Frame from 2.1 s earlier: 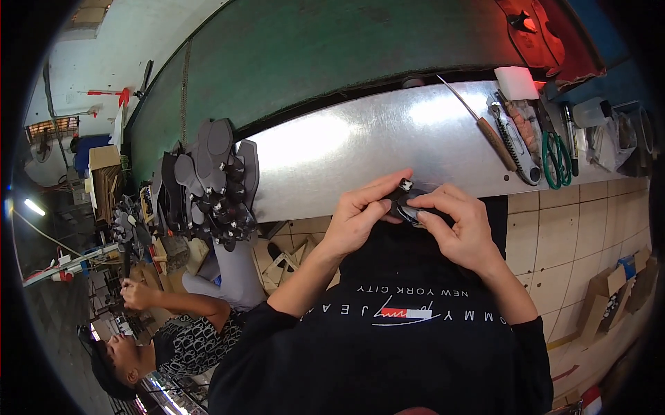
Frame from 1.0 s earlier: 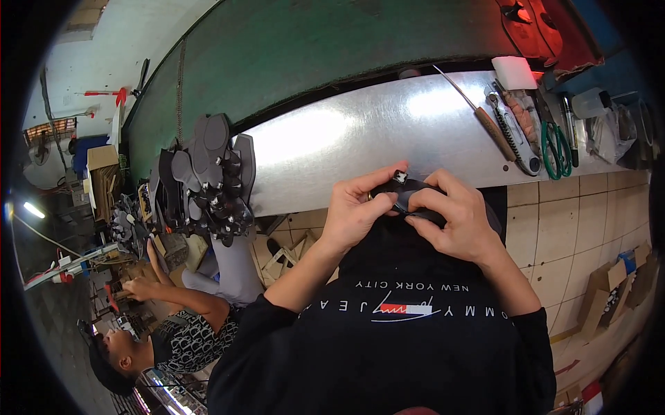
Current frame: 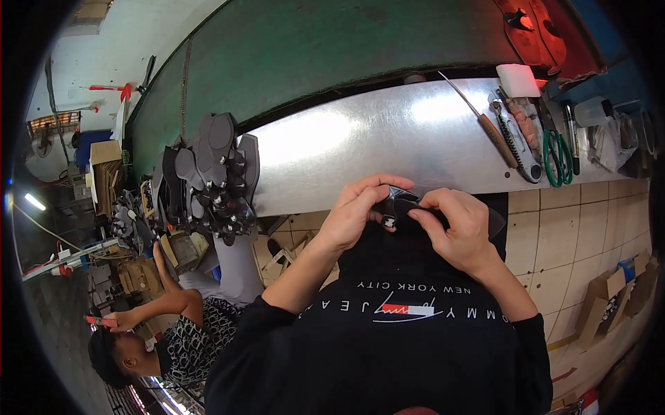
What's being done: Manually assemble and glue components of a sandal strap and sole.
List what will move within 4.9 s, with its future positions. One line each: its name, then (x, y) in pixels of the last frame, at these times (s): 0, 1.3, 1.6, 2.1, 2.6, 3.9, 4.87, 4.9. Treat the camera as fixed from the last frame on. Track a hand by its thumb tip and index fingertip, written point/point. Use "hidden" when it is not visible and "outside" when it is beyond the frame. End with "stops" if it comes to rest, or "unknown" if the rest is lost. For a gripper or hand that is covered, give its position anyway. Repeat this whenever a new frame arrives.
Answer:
dark sandal sole with heel: (424, 212) (415, 210) (372, 124) (372, 120) (415, 124) (419, 177) (348, 114) (348, 114)
wooden-handled awl: (482, 120) (482, 120) (482, 120) (468, 133) (401, 199) (385, 208) stops
left hand: (385, 190)/(409, 187) (396, 202)/(392, 199) (315, 160)/(325, 155) (337, 156)/(354, 156) (368, 156)/(381, 165) (301, 173)/(376, 176) (357, 137)/(368, 166) (357, 136)/(369, 166)
right hand: (418, 211)/(431, 206) (416, 206)/(420, 201) (477, 116)/(478, 96) (473, 149)/(463, 129) (405, 200)/(399, 167) (408, 205)/(406, 200) (400, 208)/(405, 206) (400, 208)/(404, 207)

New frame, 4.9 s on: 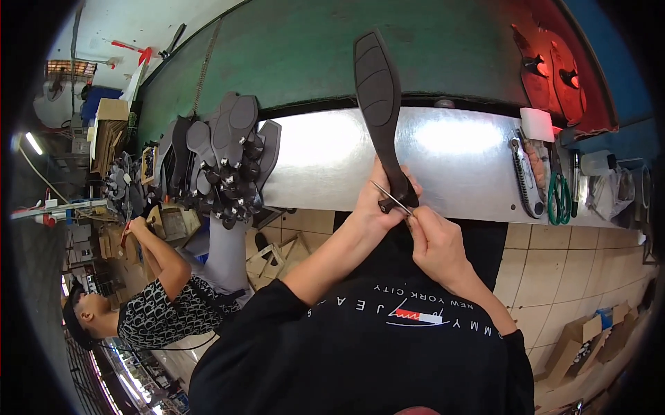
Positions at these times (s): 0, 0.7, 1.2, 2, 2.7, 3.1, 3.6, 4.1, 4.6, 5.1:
dark sandal sole with heel: (381, 122) (254, 97) (235, 126) stops
wooden-handled awl: (414, 216) (464, 175) (485, 152) (490, 162) stops
dark sandal sole: (535, 76) (535, 76) (535, 76) (512, 51) (441, 149) (461, 186) (450, 216) (442, 221) (443, 222) (446, 226)
small black heel: (536, 66) (536, 66) (536, 66) (517, 55) (444, 150) (442, 197) (409, 196) (404, 201) (405, 202) (410, 207)
left hand: (385, 145)/(391, 175) (237, 128)/(237, 126) (190, 144)/(183, 140) (436, 144)/(435, 141) (440, 169)/(438, 132) (431, 198)/(442, 183) (399, 202)/(405, 176) (398, 208)/(403, 185) (399, 210)/(404, 186) (398, 218)/(410, 195)
right hand: (414, 221)/(418, 220) (474, 180)/(470, 167) (483, 154)/(482, 140) (513, 62)/(526, 53) (463, 162)/(458, 143) (495, 160)/(463, 151) (444, 237)/(460, 204) (440, 241)/(446, 206) (443, 241)/(447, 205) (439, 241)/(442, 207)

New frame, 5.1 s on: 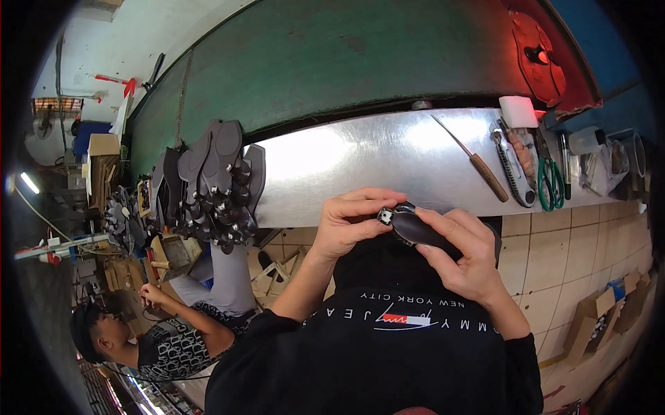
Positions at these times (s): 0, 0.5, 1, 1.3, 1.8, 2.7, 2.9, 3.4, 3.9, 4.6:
small black heel: (393, 219) (401, 221) (411, 210) (411, 208) (406, 206) (393, 219) (393, 229) (399, 237) (395, 240) (367, 234)
left hand: (385, 228)/(393, 205) (385, 229)/(400, 208) (393, 216)/(411, 191) (395, 213)/(413, 188) (396, 217)/(409, 188) (385, 198)/(398, 182) (390, 206)/(406, 205) (399, 218)/(409, 219) (402, 222)/(405, 222) (371, 219)/(376, 216)
right hand: (428, 247)/(425, 213) (425, 244)/(425, 213) (427, 232)/(427, 207) (427, 230)/(425, 221) (421, 244)/(421, 229) (424, 227)/(428, 208) (420, 228)/(429, 223) (419, 233)/(429, 232) (417, 234)/(428, 228) (428, 218)/(432, 208)

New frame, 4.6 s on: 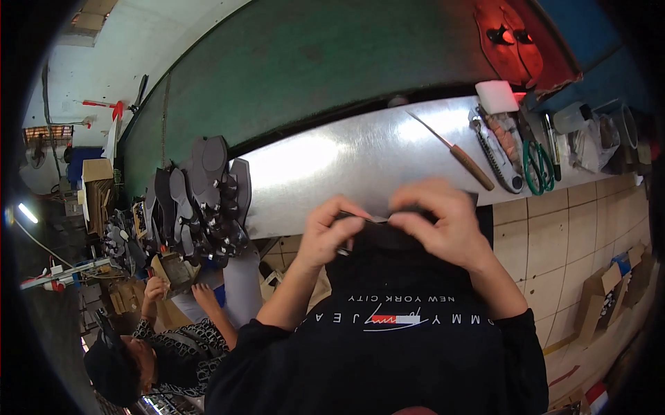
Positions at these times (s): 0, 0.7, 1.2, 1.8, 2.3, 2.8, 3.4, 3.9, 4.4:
wooden-handled awl: (455, 150) (394, 210) (394, 211) (380, 222) (385, 213) (379, 246) (378, 226) (412, 196) (420, 195)
dark sandal sole: (403, 223) (368, 142) (389, 146) (407, 164) (405, 168) (391, 142) (333, 131) (366, 147) (375, 148)
small black heel: (347, 237) (344, 201) (356, 210) (349, 210) (341, 210) (337, 205) (353, 210) (351, 195) (379, 215)
left hand: (353, 220)/(358, 218) (333, 174)/(346, 176) (352, 178)/(360, 182) (316, 183)/(362, 188) (292, 188)/(352, 192) (297, 170)/(341, 185) (335, 166)/(343, 195) (334, 160)/(361, 170) (371, 183)/(379, 181)
right hand: (409, 215)/(412, 204) (401, 211)/(388, 177) (391, 213)/(382, 187) (379, 221)/(371, 195) (388, 216)/(387, 214) (378, 243)/(375, 241) (380, 229)/(388, 230) (405, 202)/(399, 200) (400, 189)/(398, 189)

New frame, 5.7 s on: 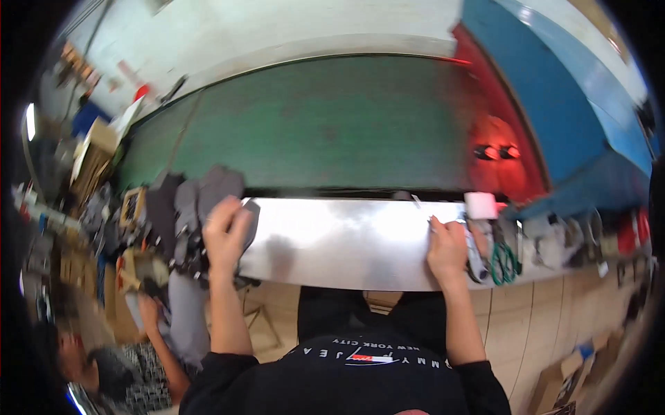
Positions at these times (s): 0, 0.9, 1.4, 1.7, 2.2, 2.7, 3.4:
dark sandal sole: (484, 159) (478, 161) (457, 123) (404, 231) (425, 272) (399, 281) (393, 285)
small black heel: (485, 153) (482, 154) (464, 145) (412, 223) (393, 278) (366, 270) (365, 273)
left hand: (246, 218)/(240, 208) (399, 233)/(397, 232) (391, 230)/(391, 223) (404, 237)/(400, 205) (381, 275)/(392, 267) (357, 277)/(362, 258) (360, 284)/(365, 266)
right hand: (438, 234)/(436, 222) (477, 150)/(484, 146) (462, 151)/(465, 142) (410, 228)/(419, 215) (440, 261)/(433, 244) (396, 299)/(405, 269) (393, 303)/(395, 276)

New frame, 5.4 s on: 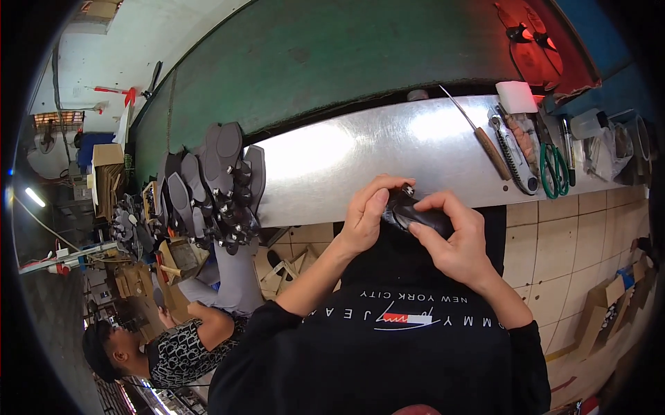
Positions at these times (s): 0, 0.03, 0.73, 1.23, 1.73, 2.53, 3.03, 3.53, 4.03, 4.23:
dark sandal sole: (428, 218) (428, 218) (428, 218) (428, 218) (433, 215) (433, 222) (429, 225) (404, 228) (345, 129) (355, 124)
small black heel: (402, 198) (402, 198) (402, 195) (400, 193) (392, 216) (391, 222) (389, 227) (364, 216) (306, 180) (316, 175)
left hand: (384, 192)/(406, 184) (383, 192)/(406, 184) (383, 182)/(406, 181) (380, 181)/(402, 178) (391, 193)/(406, 184) (401, 207)/(409, 204) (398, 209)/(402, 209) (370, 195)/(373, 195) (303, 163)/(313, 157) (312, 154)/(322, 152)
right hand: (419, 225)/(422, 208) (419, 226)/(421, 210) (412, 233)/(418, 219) (411, 227)/(417, 217) (424, 215)/(435, 208) (420, 220)/(431, 220) (418, 220)/(426, 211) (399, 204)/(401, 203) (461, 136)/(462, 114) (460, 135)/(460, 128)

